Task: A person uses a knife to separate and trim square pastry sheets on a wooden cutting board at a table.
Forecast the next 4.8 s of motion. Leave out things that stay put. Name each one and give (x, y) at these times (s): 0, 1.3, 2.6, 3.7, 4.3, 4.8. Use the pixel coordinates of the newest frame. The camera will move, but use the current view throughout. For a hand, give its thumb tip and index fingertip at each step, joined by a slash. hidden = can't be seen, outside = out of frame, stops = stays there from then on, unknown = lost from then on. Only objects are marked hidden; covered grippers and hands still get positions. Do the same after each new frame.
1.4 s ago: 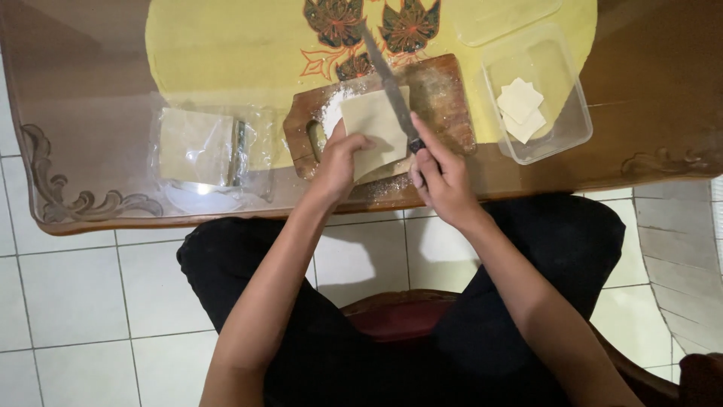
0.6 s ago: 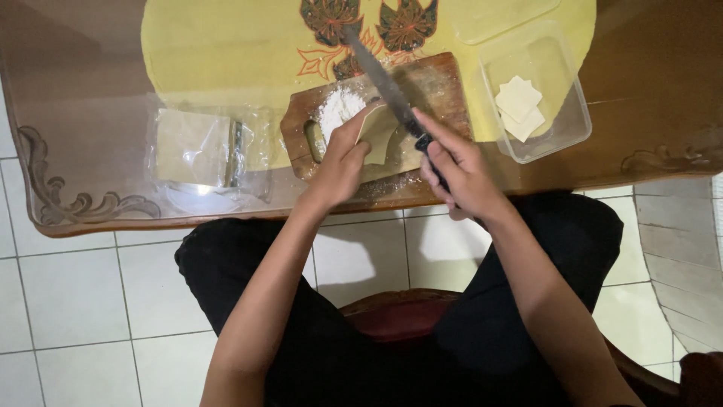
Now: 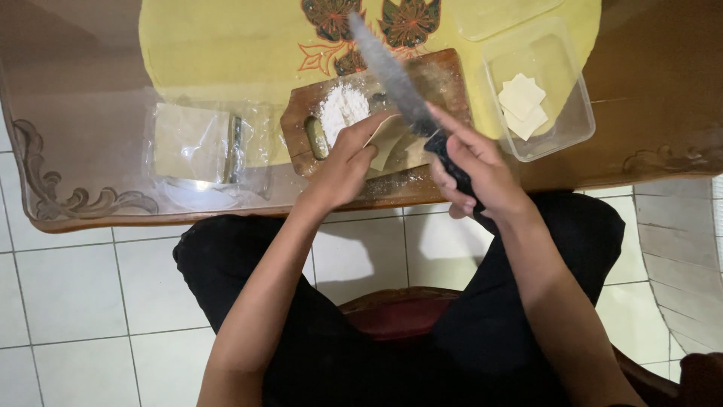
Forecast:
black-handled kitchen knife: (416, 115) (419, 129) (426, 102) (469, 71) (383, 140) (372, 133)
square pastry sheet: (387, 140) (376, 141) (395, 128) (399, 122) (351, 102) (342, 100)
left hand: (367, 151)/(406, 109) (360, 143)/(385, 114) (372, 120)/(400, 93) (364, 133)/(402, 104) (351, 131)/(357, 109) (346, 140)/(350, 128)
right hand: (454, 136)/(429, 104) (454, 145)/(425, 123) (418, 149)/(468, 101) (432, 124)/(478, 60) (408, 172)/(394, 140) (396, 164)/(382, 134)

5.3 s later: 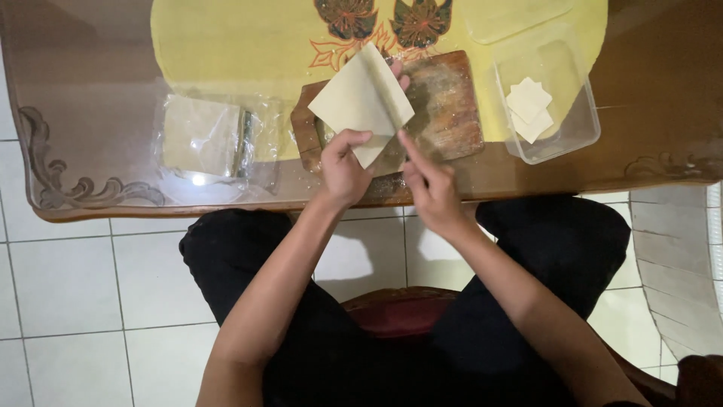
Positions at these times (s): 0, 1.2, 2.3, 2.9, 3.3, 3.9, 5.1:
black-handled kitchen knife: (398, 122) (492, 80) (385, 127) (394, 117) (440, 128) (408, 162) (427, 146)
square pastry sheet: (361, 103) (424, 104) (348, 94) (350, 101) (312, 86) (255, 154) (304, 175)
left hand: (368, 136)/(374, 124) (369, 131)/(405, 108) (373, 142)/(363, 127) (374, 144)/(358, 120) (322, 116)/(313, 98) (254, 162)/(236, 122) (295, 181)/(294, 145)
right hand: (408, 168)/(402, 134) (457, 115)/(509, 66) (400, 167)/(391, 136) (407, 159)/(402, 129) (452, 149)/(448, 120) (421, 182)/(418, 152) (426, 161)/(437, 128)

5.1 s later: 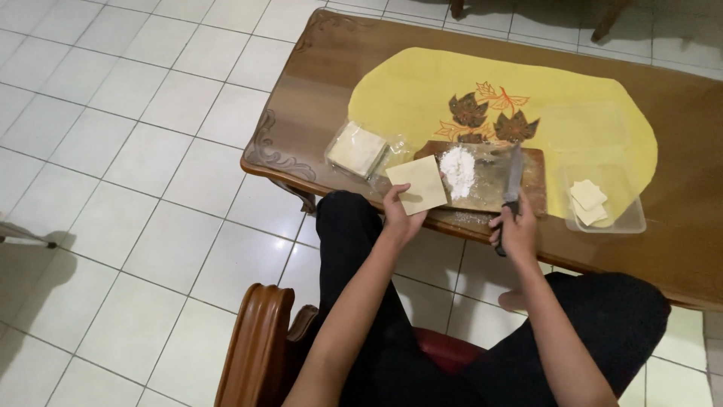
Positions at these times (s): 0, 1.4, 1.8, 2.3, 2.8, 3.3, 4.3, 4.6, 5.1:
black-handled kitchen knife: (511, 198) (496, 194) (500, 205) (505, 209) (487, 202) (494, 204) (492, 201) (479, 197) (483, 199)
square pastry sheet: (417, 185) (421, 178) (422, 178) (417, 179) (419, 178) (421, 177) (428, 176) stops
left hand: (414, 184)/(415, 166) (416, 178)/(417, 161) (417, 180)/(417, 164) (413, 177)/(415, 159) (416, 177)/(419, 162) (419, 176)/(421, 159) (425, 175)/(429, 158) stops
right hand: (508, 208)/(521, 188) (500, 208)/(502, 188) (499, 221)/(507, 200) (507, 222)/(515, 203) (478, 222)/(500, 200) (478, 224)/(498, 199) (473, 221)/(493, 195) (464, 217)/(492, 191) (471, 220)/(495, 197)

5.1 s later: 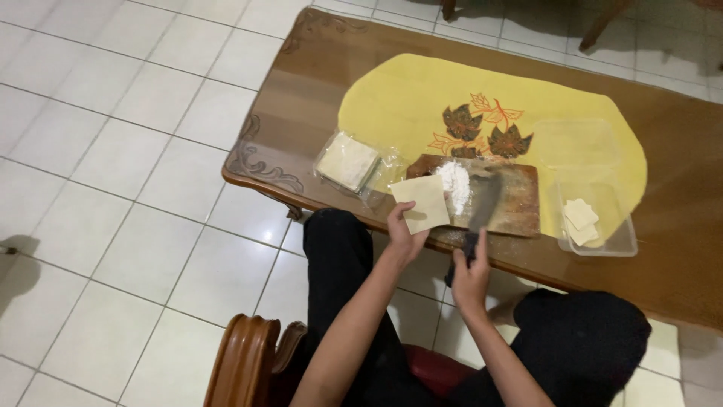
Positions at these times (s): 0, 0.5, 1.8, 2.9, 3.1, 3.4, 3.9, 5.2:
square pastry sheet: (420, 203) (420, 202) (412, 198) (412, 197) (413, 197) (412, 197) (412, 198) (403, 195)
left hand: (417, 202)/(421, 185) (416, 201)/(420, 184) (408, 197)/(407, 178) (409, 194)/(408, 178) (409, 196)/(409, 178) (408, 194)/(408, 176) (408, 196)/(406, 178) (398, 196)/(395, 175)
right hand: (463, 249)/(485, 227) (471, 247)/(498, 225) (470, 249)/(495, 225) (451, 264)/(474, 243) (450, 254)/(473, 230) (453, 254)/(474, 227) (457, 249)/(470, 221) (464, 262)/(479, 231)

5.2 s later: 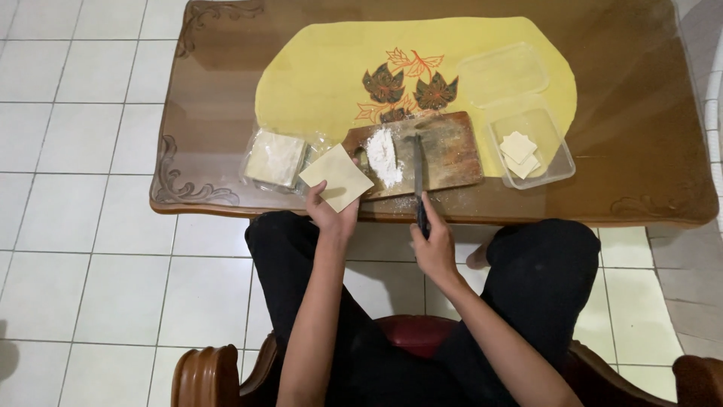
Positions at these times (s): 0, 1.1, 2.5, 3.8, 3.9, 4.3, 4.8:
black-handled kitchen knife: (419, 190) (406, 204) (441, 179) (453, 158) stops
square pastry sheet: (337, 177) (335, 176) (356, 177) (442, 153) stops
left hand: (329, 181)/(326, 159) (324, 181)/(326, 157) (362, 183)/(352, 166) (436, 180)/(440, 159) (437, 184)/(441, 158) (436, 162)/(444, 139) (439, 165)/(442, 142)
right hand: (413, 228)/(421, 193) (403, 238)/(413, 207) (434, 209)/(450, 176) (456, 186)/(457, 163) stops

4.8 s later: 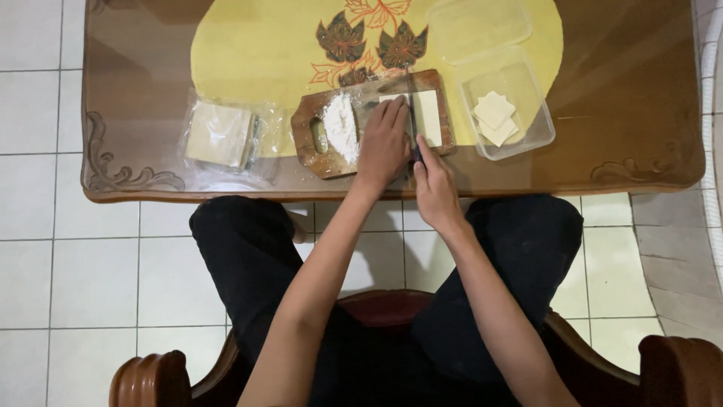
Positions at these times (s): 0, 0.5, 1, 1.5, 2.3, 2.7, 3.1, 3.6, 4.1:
black-handled kitchen knife: (413, 128) (414, 129) (414, 139) (414, 145) (413, 160) (414, 166) (414, 169) (415, 174) (415, 181)
right hand: (418, 163)/(417, 133) (420, 168)/(417, 139) (423, 178)/(421, 148) (422, 188)/(420, 157) (420, 195)/(420, 163) (422, 202)/(421, 170) (422, 211)/(419, 178) (423, 216)/(421, 183) (420, 224)/(420, 190)

